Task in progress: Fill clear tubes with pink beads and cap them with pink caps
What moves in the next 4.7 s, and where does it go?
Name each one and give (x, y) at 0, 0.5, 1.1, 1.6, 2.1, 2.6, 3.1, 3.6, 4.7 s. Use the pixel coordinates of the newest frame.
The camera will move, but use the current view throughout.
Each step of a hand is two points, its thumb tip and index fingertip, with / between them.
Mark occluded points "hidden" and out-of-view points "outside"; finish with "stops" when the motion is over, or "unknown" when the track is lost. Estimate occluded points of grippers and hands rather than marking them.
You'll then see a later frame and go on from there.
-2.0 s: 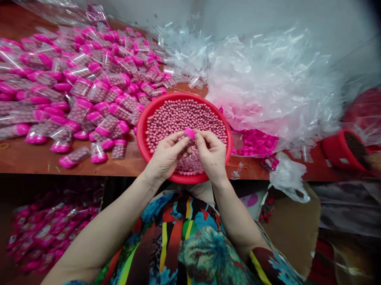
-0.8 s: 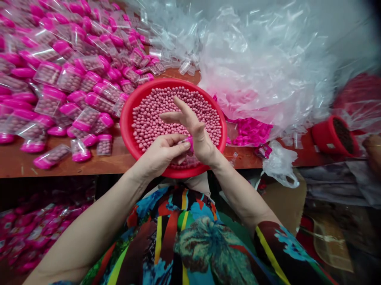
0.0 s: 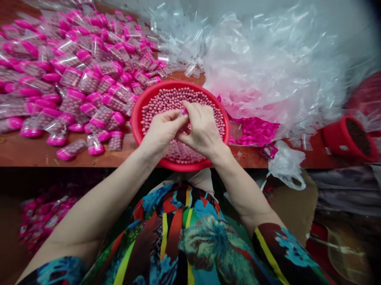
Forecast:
clear plastic tube: hidden hidden (175, 128) (184, 128) (196, 128) (188, 139) (187, 140) (186, 141) (183, 136)
pink cap: hidden hidden hidden hidden (234, 117) (192, 123) (192, 128) (192, 130) (187, 127)
left hand: (196, 121)/(191, 124) (159, 132)/(165, 128) (177, 126)/(176, 127) unknown
right hand: (174, 135)/(176, 109) (175, 153)/(170, 150) (203, 114)/(199, 111) (247, 139)/(243, 134) (241, 113)/(248, 105) (202, 132)/(196, 123) (197, 130)/(194, 126) (195, 133)/(189, 130) (192, 130)/(185, 123)

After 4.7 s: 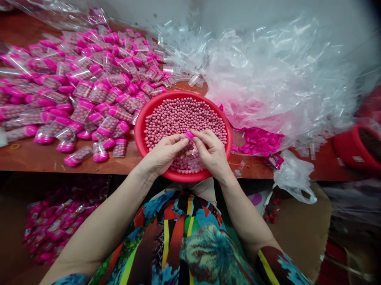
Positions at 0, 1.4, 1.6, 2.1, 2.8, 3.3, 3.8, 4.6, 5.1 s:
clear plastic tube: (186, 144) (188, 149) (187, 150) (179, 139) (181, 138) (183, 141) (179, 142) hidden hidden
pink cap: (189, 135) (193, 144) (193, 145) (183, 131) (187, 132) (187, 134) (182, 133) hidden hidden
left hand: (194, 140)/(194, 141) (195, 145)/(194, 148) (195, 146)/(193, 150) (187, 133)/(186, 137) (191, 140)/(191, 134) (193, 142)/(193, 137) (194, 142)/(191, 140) (139, 91)/(129, 73) (177, 142)/(177, 141)
right hand: (195, 139)/(187, 132) (200, 122)/(189, 112) (197, 117)/(170, 125) (187, 135)/(188, 122) (182, 142)/(184, 128) (190, 136)/(187, 132) (178, 147)/(183, 127) (204, 132)/(202, 127) (190, 155)/(189, 159)

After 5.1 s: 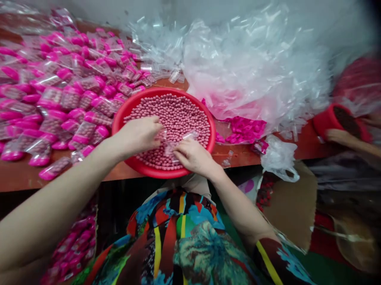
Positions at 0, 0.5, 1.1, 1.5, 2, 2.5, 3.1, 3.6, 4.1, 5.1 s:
clear plastic tube: (161, 136) (182, 137) (167, 130) (161, 141) (162, 140) (160, 140) (165, 145) (166, 146) hidden hidden
pink cap: hidden hidden (206, 119) (167, 129) (173, 122) (163, 130) (169, 139) hidden hidden hidden
clear plastic tube: hidden hidden hidden hidden hidden hidden hidden hidden (181, 143) (174, 120)
left hand: (158, 141)/(159, 140) (179, 137)/(179, 134) (164, 127)/(173, 127) (160, 133)/(166, 138) (162, 132)/(169, 133) (167, 135)/(170, 136) (174, 140)/(174, 146) (178, 148)/(176, 152) (129, 115)/(119, 98) (181, 128)/(177, 119)
right hand: (172, 152)/(173, 156) (231, 136)/(227, 132) (199, 122)/(206, 118) (170, 130)/(165, 124) (177, 126)/(171, 121) (170, 131)/(163, 128) (184, 104)/(159, 104) (151, 117)/(147, 106) (176, 133)/(175, 135) (179, 122)/(178, 122)

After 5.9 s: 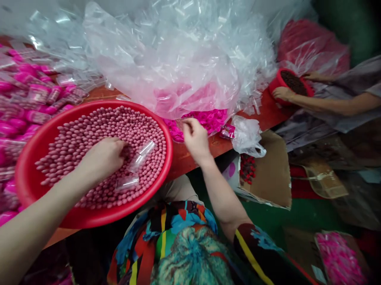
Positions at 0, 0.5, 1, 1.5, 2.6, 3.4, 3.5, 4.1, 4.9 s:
clear plastic tube: (124, 150) (110, 149) (97, 184) (95, 181) (104, 193) hidden hidden hidden hidden
pink cap: hidden (191, 118) (95, 167) (91, 167) (109, 185) hidden hidden hidden hidden
clear plastic tube: hidden hidden hidden hidden hidden (140, 158) (141, 157) (123, 158) (133, 149)
left hand: (126, 155)/(125, 155) (118, 152)/(121, 144) (92, 173)/(104, 174) (96, 176)/(105, 171) (111, 184)/(119, 188) outside (36, 163)/(29, 153) (131, 161)/(131, 157) (140, 160)/(143, 149)
right hand: (183, 127)/(178, 123) (187, 120)/(188, 118) (95, 166)/(96, 163) (98, 166)/(96, 166) (64, 163)/(58, 169) (145, 150)/(137, 147) (147, 156)/(138, 152) (127, 159)/(128, 153) (184, 134)/(187, 128)

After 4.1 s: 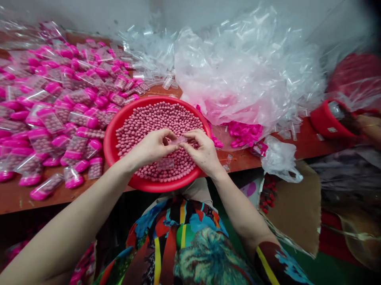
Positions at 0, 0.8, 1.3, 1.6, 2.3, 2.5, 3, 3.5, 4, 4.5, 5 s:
clear plastic tube: (178, 142) (186, 137) (167, 130) (165, 134) (176, 132) (172, 137) (179, 137) (173, 146) (167, 155) (164, 158) (167, 160)
pink cap: hidden (225, 138) (210, 129) (205, 130) (206, 130) (194, 131) (199, 128) (182, 129) (167, 144) (164, 148) (171, 150)
left hand: (184, 145)/(181, 143) (191, 147)/(191, 140) (176, 134)/(171, 132) (163, 137)/(168, 129) (184, 140)/(184, 134) (177, 139)/(179, 132) (181, 143)/(182, 142) (172, 143)/(178, 139) (172, 149)/(175, 145) (169, 150)/(171, 147) (173, 154)/(175, 153)
right hand: (181, 143)/(182, 139) (220, 139)/(222, 134) (214, 127)/(212, 124) (210, 132)/(207, 128) (210, 130)/(209, 127) (200, 132)/(200, 128) (201, 132)/(202, 124) (186, 131)/(185, 125) (174, 145)/(168, 143) (173, 152)/(165, 148) (178, 139)/(167, 134)

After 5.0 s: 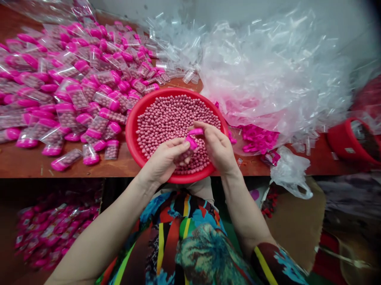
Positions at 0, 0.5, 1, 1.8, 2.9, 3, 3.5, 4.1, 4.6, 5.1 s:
clear plastic tube: hidden hidden hidden (191, 147) (188, 137) (196, 138) (203, 134) (183, 147) stops
pink cap: hidden hidden hidden hidden hidden hidden (242, 134) (186, 133) (185, 132) (185, 135)
left hand: (194, 146)/(194, 146) (197, 145)/(198, 149) (198, 145)/(202, 148) (126, 94)/(116, 83) (188, 138)/(185, 140) (192, 142)/(191, 143) (208, 136)/(210, 135) (187, 139)/(188, 144) (188, 138)/(191, 140) (191, 140)/(190, 143)
right hand: (203, 132)/(190, 125) (184, 157)/(191, 133) (186, 153)/(190, 133) (197, 143)/(194, 134) (193, 150)/(188, 147) (227, 138)/(218, 134) (240, 134)/(240, 130) (192, 136)/(184, 130) (193, 133)/(188, 131) (191, 137)/(184, 138)

